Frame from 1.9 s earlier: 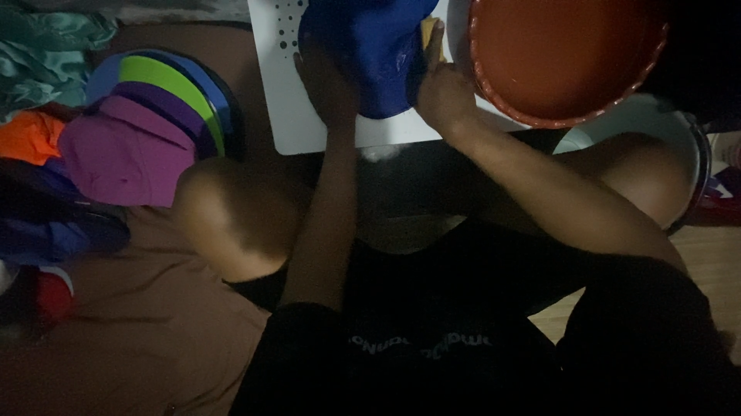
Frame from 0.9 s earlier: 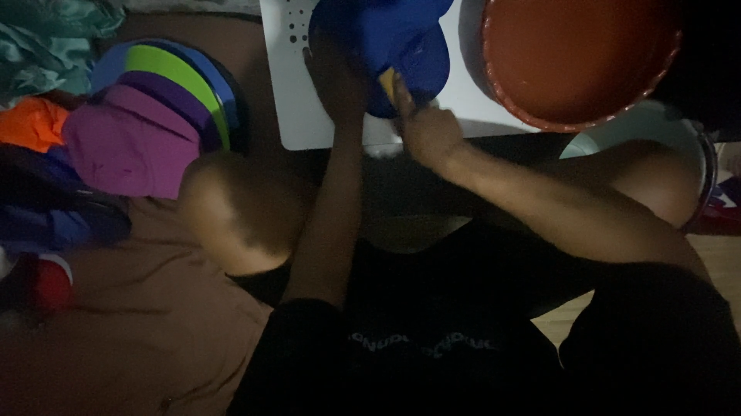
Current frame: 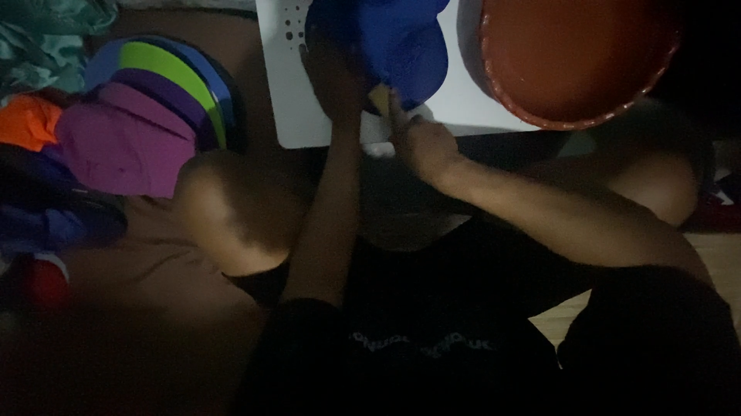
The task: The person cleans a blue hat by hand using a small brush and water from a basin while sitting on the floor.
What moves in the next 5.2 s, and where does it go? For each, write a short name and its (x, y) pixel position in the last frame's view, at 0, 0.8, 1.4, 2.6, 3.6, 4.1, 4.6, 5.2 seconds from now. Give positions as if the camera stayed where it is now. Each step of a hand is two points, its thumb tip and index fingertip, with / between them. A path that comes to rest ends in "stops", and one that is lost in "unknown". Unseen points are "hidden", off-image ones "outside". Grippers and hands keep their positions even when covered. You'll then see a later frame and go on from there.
small yellow scrub brush: (383, 102) (434, 33) (393, 82) (394, 84) (404, 59) (399, 91) (401, 96) (393, 96)
right hand: (395, 134)/(396, 87) (438, 80)/(445, 36) (405, 121)/(410, 74) (409, 120)/(410, 73) (410, 111)/(420, 50) (412, 124)/(416, 76) (401, 131)/(408, 79) (400, 133)/(396, 83)

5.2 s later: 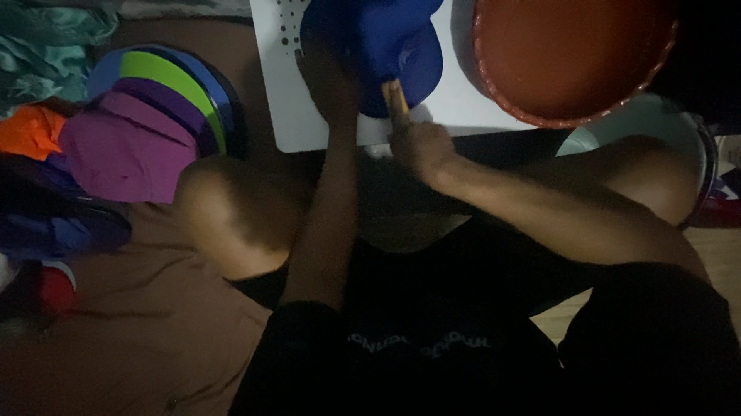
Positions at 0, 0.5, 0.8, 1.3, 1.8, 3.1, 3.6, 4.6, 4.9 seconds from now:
small yellow scrub brush: (394, 98) (393, 98) (423, 51) (424, 48) (431, 44) (396, 96) (401, 84) (397, 83) (421, 53)
right hand: (402, 135)/(396, 85) (401, 135)/(398, 89) (411, 97)/(428, 42) (418, 97)/(426, 56) (424, 89)/(431, 39) (413, 129)/(410, 83) (414, 119)/(416, 73) (412, 118)/(412, 73) (424, 99)/(434, 47)

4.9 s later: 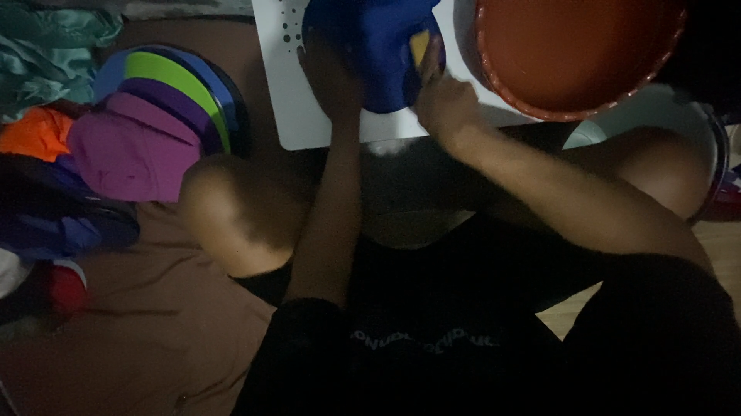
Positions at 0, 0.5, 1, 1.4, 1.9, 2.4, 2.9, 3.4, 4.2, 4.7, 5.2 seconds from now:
small yellow scrub brush: (421, 50) (427, 37) (439, 30) (423, 46) (412, 45) (398, 39) (384, 69) (411, 38) (384, 87) (390, 86) (391, 85)
right hand: (426, 95)/(435, 43) (423, 86)/(441, 34) (427, 82)/(449, 28) (418, 98)/(432, 34) (425, 99)/(420, 54) (408, 77)/(416, 52) (397, 100)/(405, 69) (429, 85)/(432, 78) (403, 116)/(402, 76) (412, 120)/(410, 80) (414, 115)/(411, 85)

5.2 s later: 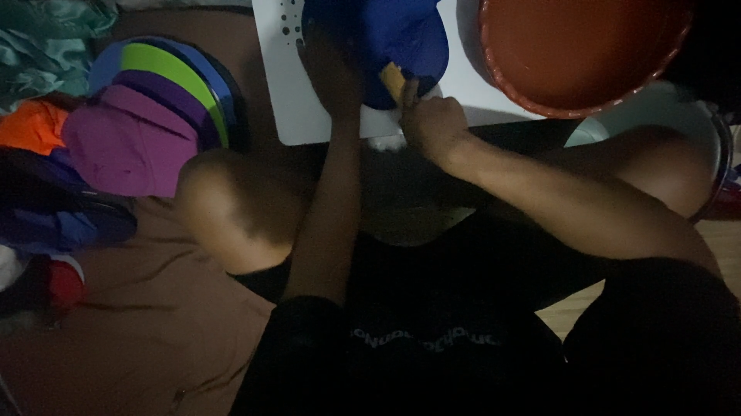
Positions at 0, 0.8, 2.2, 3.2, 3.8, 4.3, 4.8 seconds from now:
small yellow scrub brush: (394, 81) (410, 38) (388, 69) (377, 82) (400, 50) (403, 42) (390, 61)
right hand: (416, 111)/(414, 81) (430, 82)/(434, 81) (405, 106)/(407, 69) (398, 116)/(398, 76) (417, 94)/(419, 50) (419, 88)/(421, 52) (411, 97)/(411, 61)

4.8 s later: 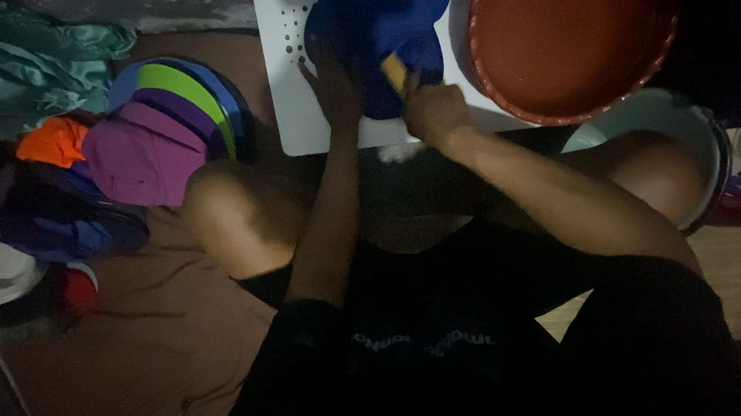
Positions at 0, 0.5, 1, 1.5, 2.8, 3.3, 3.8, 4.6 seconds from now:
dark blue cap: (376, 45) (376, 45) (377, 49) (377, 54) (371, 61) (369, 56) (365, 47) (369, 53)
small yellow scrub brush: (395, 74) (388, 85) (379, 96) (397, 75) hidden hidden hidden (377, 64)
left hand: (366, 61)/(322, 37) (364, 60)/(322, 38) (332, 51)/(323, 45) (367, 79)/(358, 72) (313, 69)/(314, 60) (331, 64)/(314, 58) (349, 61)/(304, 39) (352, 61)/(316, 43)
right hand: (415, 108)/(415, 74) (410, 113)/(409, 90) (401, 125)/(401, 96) (420, 109)/(418, 80) unknown

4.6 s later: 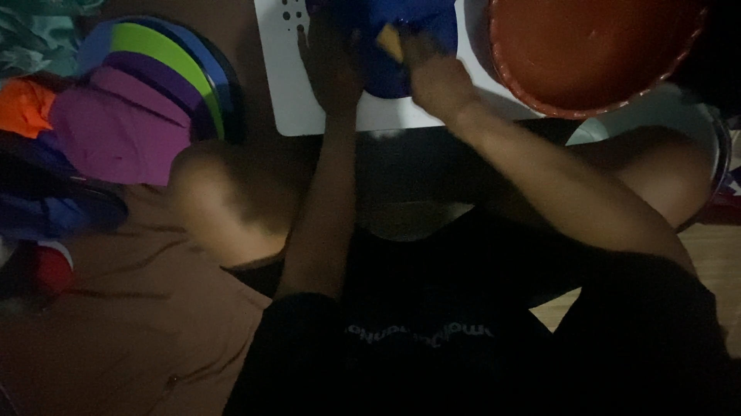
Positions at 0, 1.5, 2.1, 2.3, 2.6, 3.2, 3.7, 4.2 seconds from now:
dark blue cap: (383, 29) (377, 20) (382, 22) (378, 22) (375, 19) (376, 17) (387, 14) (383, 19)
small yellow scrub brush: (391, 43) (397, 50) (395, 55) (415, 23) (386, 68) (409, 36) (391, 56) (397, 67)
left hand: (363, 38)/(325, 14) (349, 33)/(313, 26) (377, 44)/(311, 11) (381, 47)/(310, 7) (377, 36)/(302, 15) (377, 37)/(301, 18) (383, 52)/(313, 15) (376, 41)/(310, 16)
right hand: (419, 84)/(405, 34) (412, 83)/(410, 55) (418, 93)/(409, 42) (427, 66)/(429, 14) (415, 102)/(402, 57) (420, 76)/(422, 26) (417, 86)/(406, 45) (416, 88)/(411, 52)

